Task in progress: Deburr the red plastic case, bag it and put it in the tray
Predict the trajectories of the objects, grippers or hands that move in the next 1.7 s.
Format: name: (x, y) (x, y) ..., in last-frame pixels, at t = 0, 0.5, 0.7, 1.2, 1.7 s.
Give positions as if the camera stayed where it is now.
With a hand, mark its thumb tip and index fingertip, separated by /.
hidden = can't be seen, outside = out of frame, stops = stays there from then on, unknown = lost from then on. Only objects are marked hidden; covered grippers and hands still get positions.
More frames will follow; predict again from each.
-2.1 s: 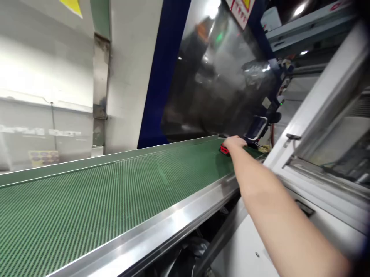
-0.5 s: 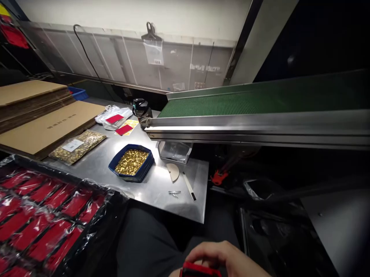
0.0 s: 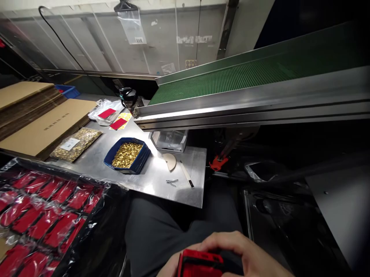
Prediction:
red plastic case with black rim: hidden (201, 265) (198, 268) (183, 243) (193, 253)

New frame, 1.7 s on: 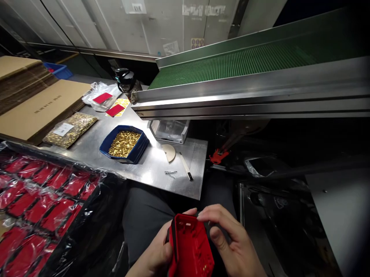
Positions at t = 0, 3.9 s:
red plastic case with black rim: (191, 246) (169, 263)
left hand: (169, 243)/(190, 213) (147, 274)/(185, 235)
right hand: (212, 233)/(199, 223) (205, 204)/(202, 207)

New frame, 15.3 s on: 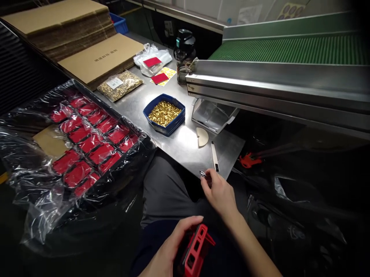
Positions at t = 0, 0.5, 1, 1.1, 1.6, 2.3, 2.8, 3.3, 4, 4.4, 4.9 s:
red plastic case with black rim: (195, 252) (198, 234) (200, 219) (195, 215) (194, 216) (201, 191) (183, 223) (174, 228) (168, 235) stops
small metal nail clipper: (203, 175) (194, 154) stops
beige half-round pad: (202, 137) (202, 137) (202, 137) (202, 137) (202, 137) (202, 137) (202, 137) (200, 134) (181, 248) (174, 249) (176, 244)
right hand: (204, 178)/(205, 176) (195, 156)/(196, 153) (225, 166)/(222, 164) (223, 163)/(222, 162) (215, 154)/(215, 153) (218, 176)/(211, 180) (191, 200)/(197, 215) (196, 132)/(201, 132) (189, 258)/(185, 254) (186, 266)/(184, 259) (187, 257)/(182, 252)

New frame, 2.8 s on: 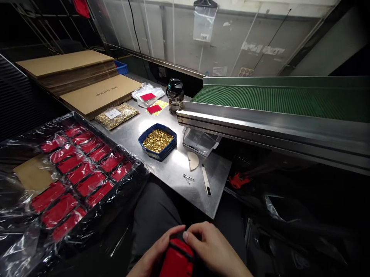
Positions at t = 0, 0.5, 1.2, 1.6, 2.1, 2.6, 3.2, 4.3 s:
red plastic case with black rim: (177, 259) (168, 265) outside outside outside outside outside outside
beige half-round pad: (193, 161) (191, 158) outside outside outside outside outside outside
left hand: (168, 232)/(183, 227) (155, 245)/(171, 237) (160, 232)/(171, 238) (163, 237)/(174, 245) (162, 236)/(173, 245) (164, 237)/(174, 245) (167, 238)/(175, 245) (168, 238)/(176, 246)
right hand: (185, 229)/(191, 247) (187, 157)/(191, 157) outside outside outside outside outside outside

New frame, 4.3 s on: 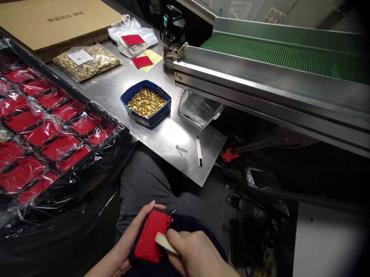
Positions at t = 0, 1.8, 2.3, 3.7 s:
red plastic case with black rim: (151, 237) (145, 273) (149, 274) (152, 267)
beige half-round pad: (166, 243) hidden outside outside
left hand: (156, 202)/(164, 208) (148, 222)/(161, 225) (152, 221)/(165, 227) (157, 218)/(166, 223)

